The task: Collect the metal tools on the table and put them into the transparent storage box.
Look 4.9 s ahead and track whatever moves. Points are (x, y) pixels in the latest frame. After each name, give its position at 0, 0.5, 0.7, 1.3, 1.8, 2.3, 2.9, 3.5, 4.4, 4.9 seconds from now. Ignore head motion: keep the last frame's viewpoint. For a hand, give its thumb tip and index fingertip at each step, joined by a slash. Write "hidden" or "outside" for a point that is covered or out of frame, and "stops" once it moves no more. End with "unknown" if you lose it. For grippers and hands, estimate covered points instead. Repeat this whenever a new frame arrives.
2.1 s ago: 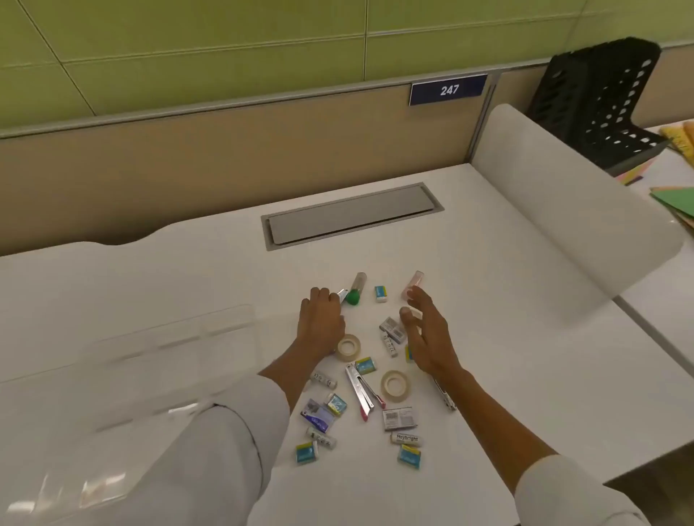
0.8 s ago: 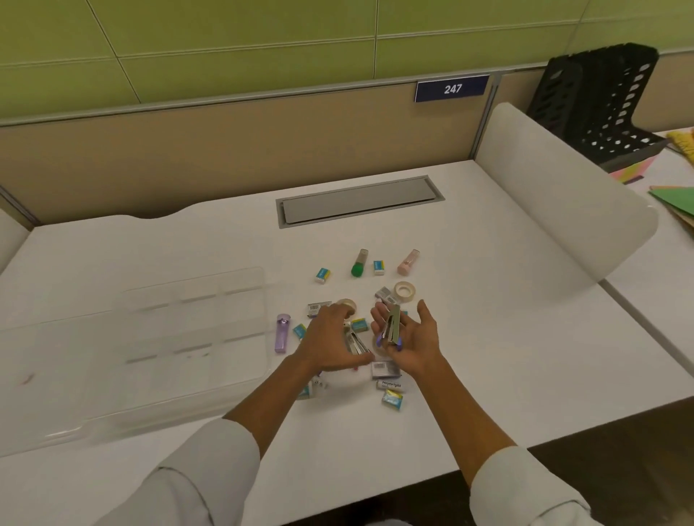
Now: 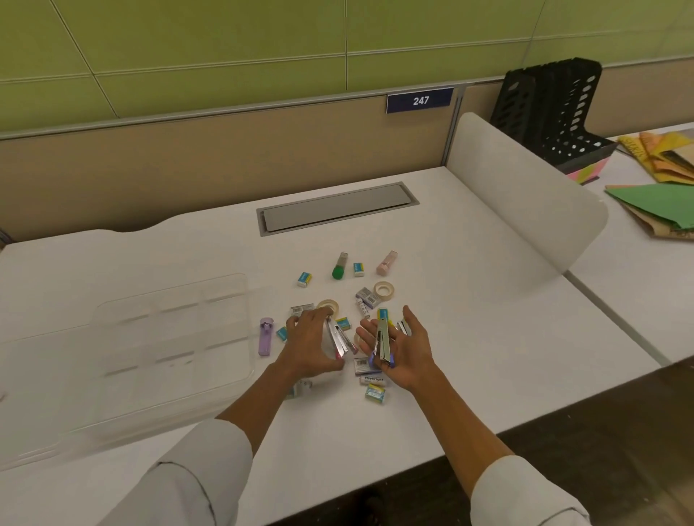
metal stapler with blue tip: (384, 339) (409, 347) (421, 352) (443, 354) (461, 357) (420, 349) (353, 332) (206, 318) (126, 336) (132, 331)
metal stapler with pink tip: (338, 337) (386, 336) (397, 338) (426, 348) (438, 350) (395, 335) (344, 317) (188, 316) (117, 337) (111, 339)
metal stapler with yellow tip: (403, 328) (403, 328) (403, 328) (403, 328) (419, 340) (417, 322) (344, 330) (169, 323) (87, 340) hidden
left hand: (348, 359)/(332, 312) (393, 366)/(388, 301) (397, 362)/(399, 302) (388, 340)/(406, 303) (407, 334)/(406, 332) (424, 324)/(407, 326) (341, 320)/(320, 283) (142, 372)/(100, 318) (124, 390)/(80, 344) (123, 382)/(90, 336)
right hand: (397, 309)/(367, 325) (404, 321)/(382, 330) (410, 334)/(393, 333) (431, 344)/(420, 334) (461, 340)/(439, 334) (424, 310)/(398, 321) (347, 309)/(338, 314) (192, 300)/(185, 303) (108, 312)/(119, 320) (162, 278)/(158, 297)

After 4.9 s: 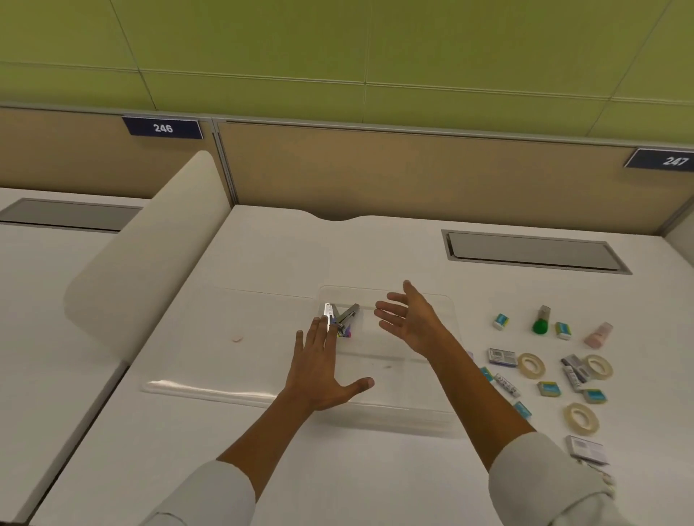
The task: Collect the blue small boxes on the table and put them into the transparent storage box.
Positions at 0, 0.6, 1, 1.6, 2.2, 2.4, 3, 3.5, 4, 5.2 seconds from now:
small blue staple box: (511, 418) (511, 418) (532, 414) (567, 409) (597, 408) (599, 407) (590, 390) (618, 408) (632, 412) (646, 461)
small blue staple box: (501, 357) (501, 357) (501, 357) (501, 357) (509, 359) (511, 359) (591, 378) (615, 399) (632, 405) (641, 457)
small blue staple box: (576, 367) (576, 367) (576, 367) (576, 367) (576, 367) (576, 367) (576, 367) (576, 367) (578, 362) (642, 453)
left hand: (372, 377)/(333, 318) (520, 409)/(509, 373) (517, 422)/(507, 390) (577, 425)/(570, 378) (510, 370)/(515, 343) (503, 369)/(510, 351) (588, 390)/(608, 379) (584, 370)/(575, 355) (590, 374)/(577, 360) (591, 462)/(584, 435)
right hand: (403, 286)/(386, 299) (588, 373)/(542, 373) (623, 399)/(570, 399) (594, 393)/(551, 395) (625, 389)/(573, 384) (630, 389)/(577, 383) (615, 365)/(568, 358) (644, 389)/(602, 380) (678, 399)/(624, 386) (663, 431)/(633, 426)

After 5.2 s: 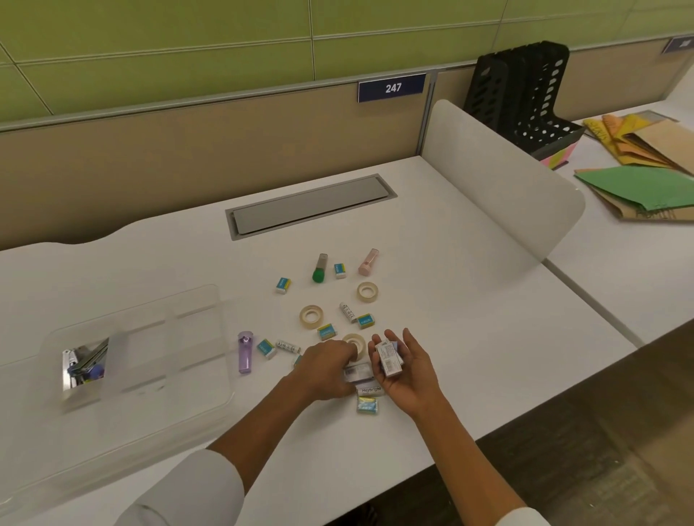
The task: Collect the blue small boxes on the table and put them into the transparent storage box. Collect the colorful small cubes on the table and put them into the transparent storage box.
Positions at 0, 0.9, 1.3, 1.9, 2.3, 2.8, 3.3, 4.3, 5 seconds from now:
small blue staple box: (388, 362) (312, 348) (274, 341) (136, 331) (140, 343) (146, 359) stops
small blue staple box: (389, 359) (311, 344) (274, 336) (140, 326) (140, 348) (150, 350) stops
small blue staple box: (389, 356) (346, 339) (275, 328) (145, 321) (139, 343) hidden hidden hidden hidden
small blue staple box: (359, 371) (349, 329) (274, 317) (141, 317) (136, 341) (151, 337) stops
blue and yellow eraser: (267, 348) (267, 348) (267, 348) (267, 348) (267, 348) (267, 348) (267, 348) (284, 336) (341, 345)
left hand: (357, 383)/(352, 361) (355, 351)/(326, 316) (239, 368)/(193, 320) (155, 416)/(96, 364) (152, 414)/(102, 364) (155, 396)/(109, 349) (269, 358)/(259, 332) (297, 347)/(288, 316) (313, 369)/(308, 351)
right hand: (396, 331)/(381, 336) (336, 326)/(333, 316) (250, 331)/(257, 313) (124, 356)/(123, 324) (116, 366)/(117, 330) (182, 339)/(190, 310) (297, 310)/(293, 309) (346, 314)/(321, 325) (360, 321)/(334, 333)

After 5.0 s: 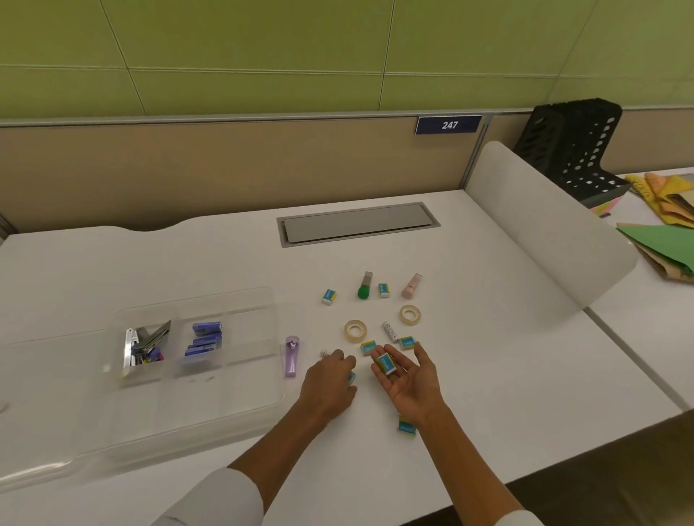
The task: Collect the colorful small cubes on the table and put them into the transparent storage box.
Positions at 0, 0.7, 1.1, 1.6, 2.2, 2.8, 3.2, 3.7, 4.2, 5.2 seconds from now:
blue and yellow eraser: (386, 363) (387, 368) (389, 364) (378, 373) (405, 372) (440, 370) (446, 365) (455, 364) (445, 353) hidden
blue and yellow eraser: (351, 376) (363, 366) (380, 366) (370, 375) hidden hidden hidden hidden hidden hidden
blue and yellow eraser: (313, 417) (313, 417) (313, 417) (320, 416) (398, 374) (434, 372) (438, 366) (448, 365) (437, 355) hidden
blue and yellow eraser: (407, 426) (407, 426) (407, 426) (407, 426) (407, 426) (400, 420) (386, 368) (398, 348) (410, 329) hidden
blue and yellow eraser: (407, 343) (407, 343) (407, 343) (407, 343) (407, 343) (407, 343) (407, 343) (411, 344) (418, 325) hidden
left hand: (355, 382)/(351, 365) (378, 372)/(362, 350) (386, 384)/(367, 349) (328, 420)/(315, 405) (409, 387)/(392, 351) (424, 424)/(401, 407) (410, 374)/(396, 357) (415, 348)/(414, 326) (430, 342)/(419, 315) (369, 355)/(370, 336)
right hand: (408, 343)/(379, 350) (401, 340)/(375, 356) (375, 350)/(366, 352) (373, 349)/(357, 362) (391, 355)/(380, 359) (436, 348)/(423, 355) (444, 343)/(427, 349) (461, 339)/(435, 348) (465, 330)/(429, 337) (433, 330)/(418, 332)

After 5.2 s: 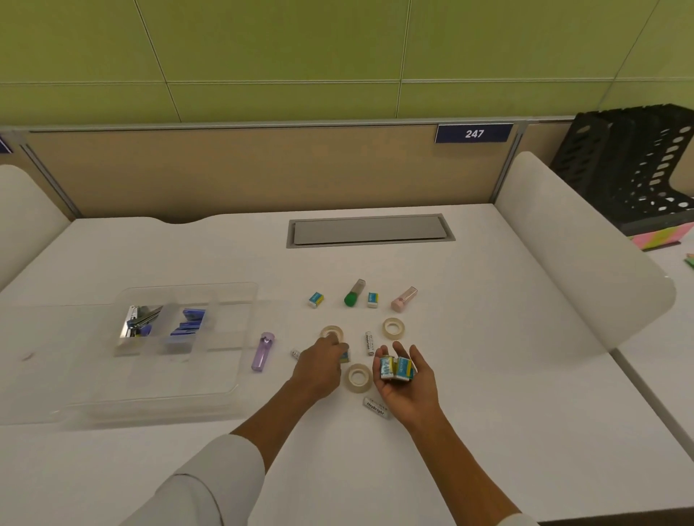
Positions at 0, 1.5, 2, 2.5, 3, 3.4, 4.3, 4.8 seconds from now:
blue and yellow eraser: (372, 299) (372, 299) (374, 296) (375, 321) hidden hidden hidden hidden
blue and yellow eraser: (316, 299) (316, 299) (316, 299) (316, 299) (317, 297) (318, 300) (330, 331) (241, 319)
left hand: (338, 362)/(345, 344) (361, 303)/(367, 290) (375, 302)/(372, 291) (386, 327)/(383, 312) (312, 306)/(314, 284) (324, 307)/(319, 293) (318, 340)/(310, 310) (209, 369)/(188, 317)
right hand: (404, 347)/(388, 346) (406, 315)/(392, 309) (414, 311)/(398, 302) (397, 307)/(385, 306) (391, 308)/(377, 302) (380, 296)/(367, 298) (341, 321)/(321, 317) (235, 306)/(237, 300)

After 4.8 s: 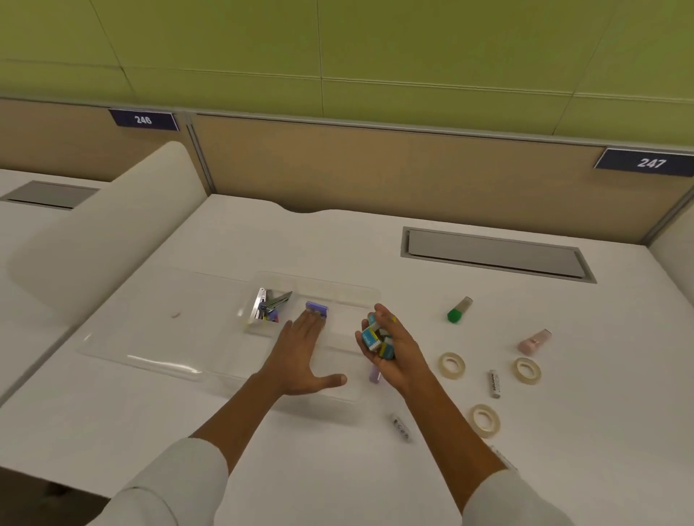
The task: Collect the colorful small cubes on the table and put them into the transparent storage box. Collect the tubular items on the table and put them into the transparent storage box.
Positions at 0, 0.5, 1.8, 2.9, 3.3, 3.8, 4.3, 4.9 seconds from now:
blue and yellow eraser: (375, 331) (346, 301) hidden hidden hidden hidden hidden hidden
purple tube: (375, 374) (375, 374) (375, 374) (438, 362) (466, 356) (491, 359) (497, 361) (510, 385)
clear tube with green cap: (460, 310) (460, 310) (460, 310) (460, 310) (460, 310) (460, 310) (473, 305) (519, 386)
left hand: (346, 377)/(320, 315) (339, 379)/(321, 321) (381, 358)/(378, 334) (401, 373)/(422, 335) (472, 382)/(482, 325) (465, 326)/(453, 306) (467, 307)/(471, 294) (540, 365)/(525, 362)
right hand: (374, 317)/(373, 310) (333, 304)/(339, 296) (479, 346)/(451, 351) (505, 370)/(466, 370) (509, 346)/(471, 346) (525, 346)/(487, 341) (533, 349)/(495, 343) (532, 364)/(509, 359)

